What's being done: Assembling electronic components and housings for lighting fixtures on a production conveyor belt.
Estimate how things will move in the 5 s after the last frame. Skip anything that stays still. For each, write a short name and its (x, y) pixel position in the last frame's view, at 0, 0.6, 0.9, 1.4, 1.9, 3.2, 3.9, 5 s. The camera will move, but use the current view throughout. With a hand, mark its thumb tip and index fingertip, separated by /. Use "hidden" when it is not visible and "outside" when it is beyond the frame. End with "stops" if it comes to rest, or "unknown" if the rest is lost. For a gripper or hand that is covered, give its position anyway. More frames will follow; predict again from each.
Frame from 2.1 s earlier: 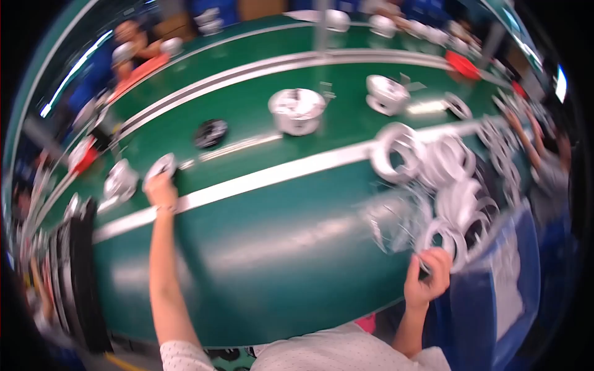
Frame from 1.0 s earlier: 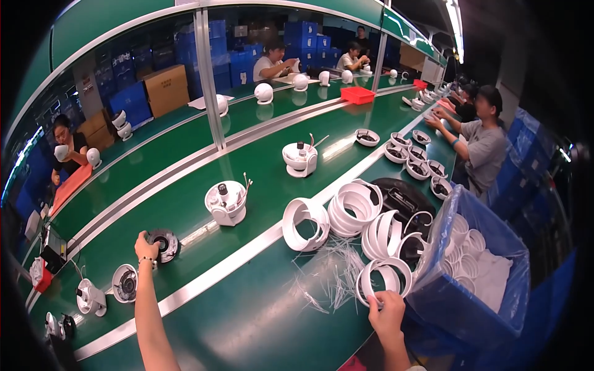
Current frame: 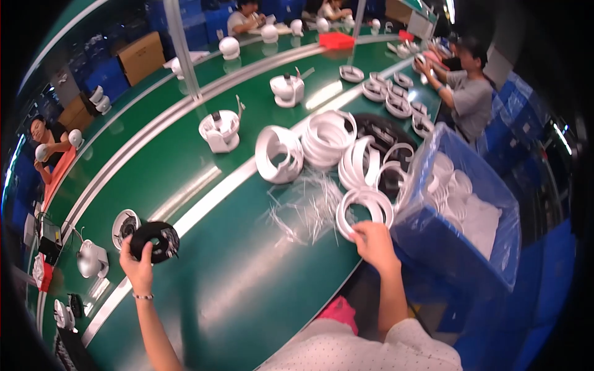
black disc with circuit board: (155, 242) (179, 265) (165, 274) (202, 295) (200, 305) (167, 333) (134, 342) (127, 354)
white plastic ring housing: (365, 214) (349, 210) (250, 278) (217, 280) (168, 315) (145, 343) (116, 348) (114, 358)
left hand: (147, 244)/(135, 234) (167, 269)/(166, 255) (159, 287)/(151, 277) (197, 305)/(186, 294) (183, 321)/(194, 300) (143, 336)/(166, 313) (118, 350)/(138, 319) (117, 344)/(131, 328)
right hand: (354, 235)/(355, 230) (329, 238)/(339, 240) (268, 301)/(268, 297) (236, 302)/(227, 247) (201, 335)/(182, 275) (179, 360)/(143, 307) (148, 366)/(115, 313) outside/(114, 328)

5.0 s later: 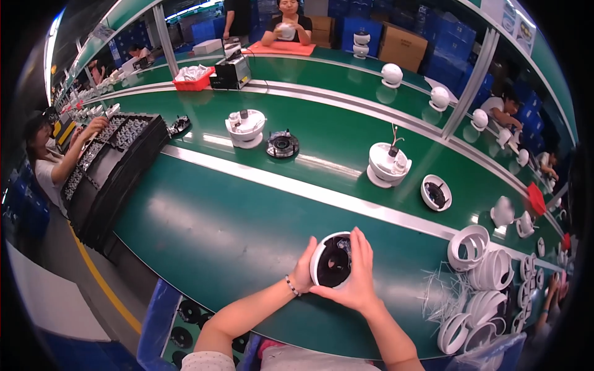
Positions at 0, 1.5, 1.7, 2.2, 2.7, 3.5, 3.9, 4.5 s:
black disc with circuit board: (334, 262) (334, 254) (394, 201) (388, 158) (367, 163) stops
white plastic ring housing: (334, 261) (337, 253) (397, 200) (388, 158) (367, 163) stops
black disc with circuit board: (282, 145) (282, 145) (282, 145) (282, 145) (318, 159) (244, 242) (242, 239) (266, 228)
white plastic ring housing: (453, 334) (453, 334) (453, 334) (419, 346) (366, 293) (335, 287) (358, 280) (321, 251)
left hand: (309, 234)/(345, 239) (324, 225)/(332, 234) (325, 177)/(338, 184) (349, 147)/(339, 143) (312, 156)/(301, 138) (257, 240)/(278, 223) (245, 233)/(246, 219) (274, 245)/(273, 219)
right hand: (313, 289)/(354, 232) (341, 291)/(354, 273) (391, 308)/(409, 299) (430, 341)/(431, 346) (353, 316)/(358, 312) (309, 306)/(342, 261) (311, 310)/(343, 260) (270, 255)/(318, 224)

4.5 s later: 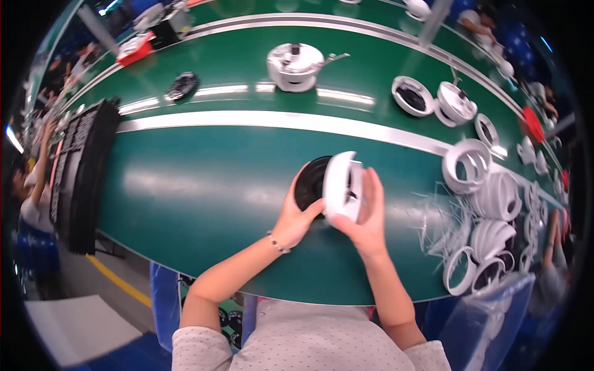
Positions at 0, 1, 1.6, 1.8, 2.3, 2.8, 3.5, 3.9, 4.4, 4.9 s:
black disc with circuit board: (317, 186) (267, 234) (252, 235) (251, 235) (254, 229) (234, 214) (274, 120) (288, 60) (172, 140) (172, 140)
white plastic ring housing: (343, 188) (287, 232) (257, 235) (255, 235) (254, 229) (233, 215) (274, 118) (289, 60) (172, 140) (172, 140)
black disc with circuit board: (183, 86) (183, 86) (183, 86) (183, 86) (183, 86) (183, 86) (183, 86) (183, 86) (234, 101) (166, 167)
left hand: (326, 202)/(314, 171) (300, 173)/(336, 183) (305, 169)/(328, 179) (297, 168)/(331, 178) (304, 180)/(333, 179) (297, 172)/(316, 170) (277, 119)/(292, 115) (302, 76)/(296, 73) (254, 112)/(243, 102) (149, 126)/(140, 135)
right hand: (334, 217)/(371, 170) (315, 229)/(349, 177) (301, 232)/(335, 169) (301, 231)/(336, 170) (308, 229)/(329, 165) (297, 218)/(322, 161) (298, 205)/(339, 164) (303, 197)/(329, 160) (308, 195)/(324, 161) (297, 188)/(306, 157)

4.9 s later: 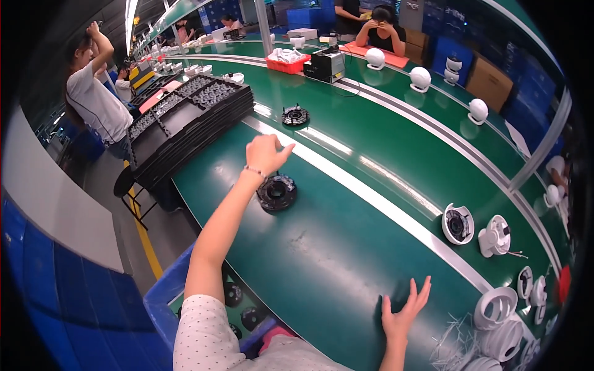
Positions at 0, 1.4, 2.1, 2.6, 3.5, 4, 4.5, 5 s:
black disc with circuit board: (295, 117) (246, 163) stops
left hand: (293, 149)/(276, 149) (236, 163)/(233, 159) (241, 151)/(234, 147) (218, 143)/(213, 141) (147, 162)/(149, 159) (156, 159)/(158, 157) (165, 158)/(167, 155) (219, 138)/(220, 131)

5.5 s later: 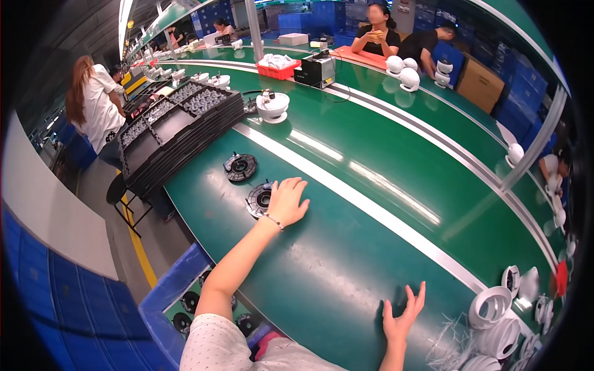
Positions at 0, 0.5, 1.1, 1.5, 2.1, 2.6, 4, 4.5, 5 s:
black disc with circuit board: (264, 199) (264, 199) (264, 199) (264, 199) (253, 194) (262, 208) (365, 244) (377, 275) (371, 278)
white plastic ring housing: hidden hidden outside outside (451, 330) (379, 307) (392, 278) (386, 281) (371, 279)
left hand: (306, 201)/(304, 183) (288, 206)/(286, 190) (307, 194)/(309, 178) (332, 239)/(344, 230) (246, 196)/(246, 182) (258, 207)/(244, 197) (355, 259)/(351, 233) (360, 256)/(384, 266) (356, 247)/(381, 262)
right hand: (388, 305)/(408, 289) (391, 303)/(409, 287) (387, 306)/(407, 290) (450, 359)/(459, 359) (427, 351)/(432, 355) (363, 328)/(394, 299) (384, 296)/(411, 271) (360, 298)/(412, 271) (345, 302)/(400, 266)

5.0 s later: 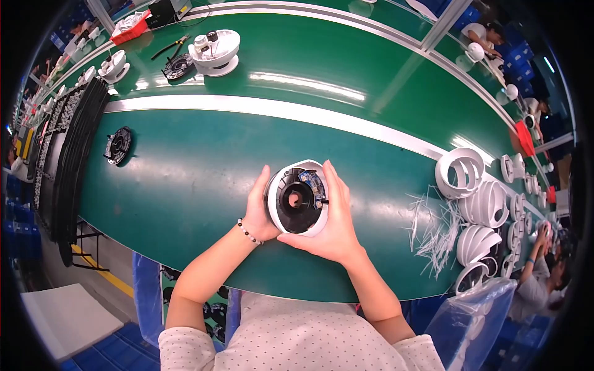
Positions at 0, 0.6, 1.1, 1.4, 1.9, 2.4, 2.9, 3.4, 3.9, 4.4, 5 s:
black disc with circuit board: (298, 198) (295, 206) (298, 204) (343, 139) (382, 90) stops
white plastic ring housing: (299, 199) (294, 205) (299, 204) (346, 138) (382, 90) stops
black disc with circuit board: (178, 67) (178, 67) (178, 67) (178, 67) (178, 67) (217, 67) (216, 97) (217, 153) (141, 199) (162, 161) (163, 138)
white plastic ring housing: hidden hidden hidden hidden (469, 171) (469, 171) (469, 171) (459, 172) (459, 169) (295, 216) (267, 202)
left hand: (268, 164)/(309, 169) (257, 164)/(312, 174) (275, 194)/(309, 176) (318, 112)/(333, 117) (318, 86)/(314, 81) (202, 69)/(187, 68) (189, 104)/(191, 95) (210, 154)/(210, 138) (218, 144)/(217, 129) (207, 141)/(208, 133) (200, 157)/(192, 145)
right hand: (287, 236)/(332, 165) (286, 241)/(321, 163) (276, 233)/(329, 169) (304, 222)/(369, 180) (318, 211)/(349, 178) (324, 198)/(337, 180) (461, 177)/(467, 191) (475, 182)/(480, 192) (486, 158)/(494, 170) (321, 179)/(325, 177) (275, 234)/(301, 171)

